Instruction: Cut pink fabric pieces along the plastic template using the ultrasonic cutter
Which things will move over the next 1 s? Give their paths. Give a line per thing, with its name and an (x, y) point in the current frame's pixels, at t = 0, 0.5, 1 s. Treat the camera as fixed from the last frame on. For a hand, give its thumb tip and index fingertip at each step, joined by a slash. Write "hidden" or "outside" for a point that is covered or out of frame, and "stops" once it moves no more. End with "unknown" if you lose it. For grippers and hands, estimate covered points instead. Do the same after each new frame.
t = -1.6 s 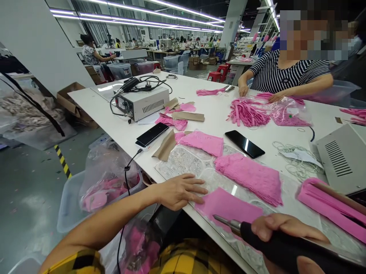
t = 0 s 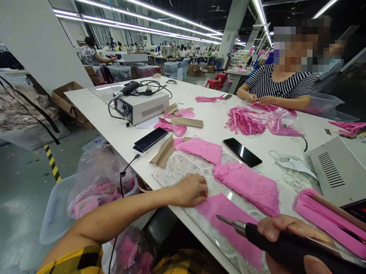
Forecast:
black handheld ultrasonic cutter: (286, 250) (261, 237) (242, 226)
single flat pink fabric piece: (230, 218) (225, 217) (221, 214)
left hand: (204, 201)/(204, 201) (189, 196)/(198, 208) (188, 198)/(194, 211)
right hand: (310, 252)/(290, 232) (279, 236)/(266, 223) (252, 226)/(244, 213)

